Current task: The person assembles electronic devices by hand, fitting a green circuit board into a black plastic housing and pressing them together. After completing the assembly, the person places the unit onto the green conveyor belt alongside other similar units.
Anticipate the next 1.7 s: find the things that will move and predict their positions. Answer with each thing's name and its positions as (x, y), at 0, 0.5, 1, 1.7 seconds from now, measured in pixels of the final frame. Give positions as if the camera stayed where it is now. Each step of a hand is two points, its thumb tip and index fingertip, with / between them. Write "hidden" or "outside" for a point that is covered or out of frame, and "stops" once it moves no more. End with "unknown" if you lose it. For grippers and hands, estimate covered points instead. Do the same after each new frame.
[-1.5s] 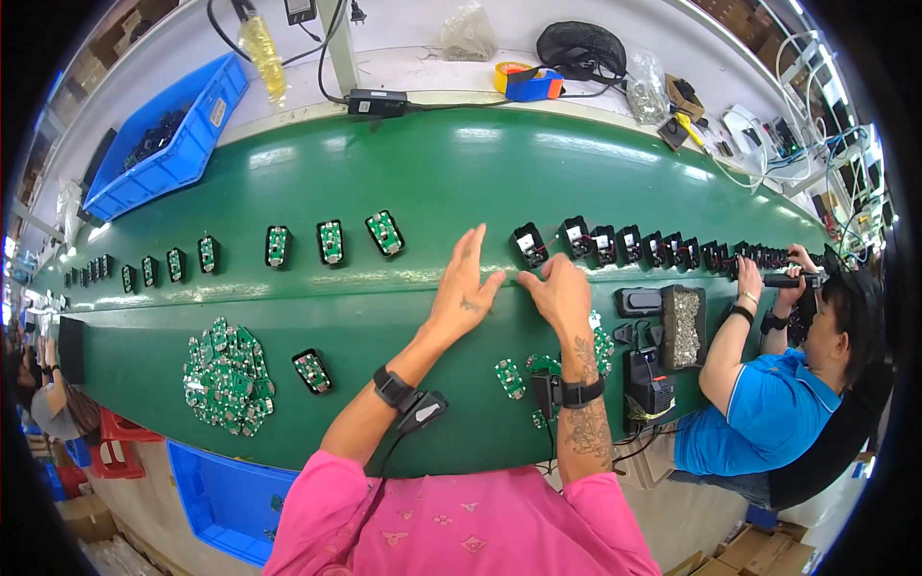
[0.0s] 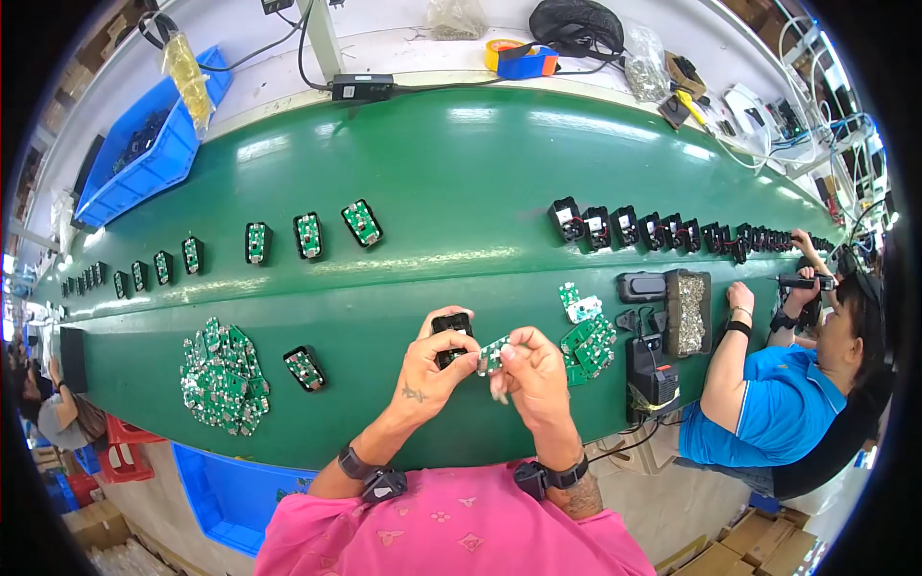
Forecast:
black plastic housing: (452, 338) (475, 348) (475, 355) (480, 339)
left hand: (479, 361)/(477, 355) (487, 379)/(474, 316) (477, 364)/(482, 326) (475, 361)/(476, 311)
right hand: (505, 348)/(509, 343) (499, 350)/(507, 348) (502, 352)/(511, 340) (500, 359)/(502, 361)

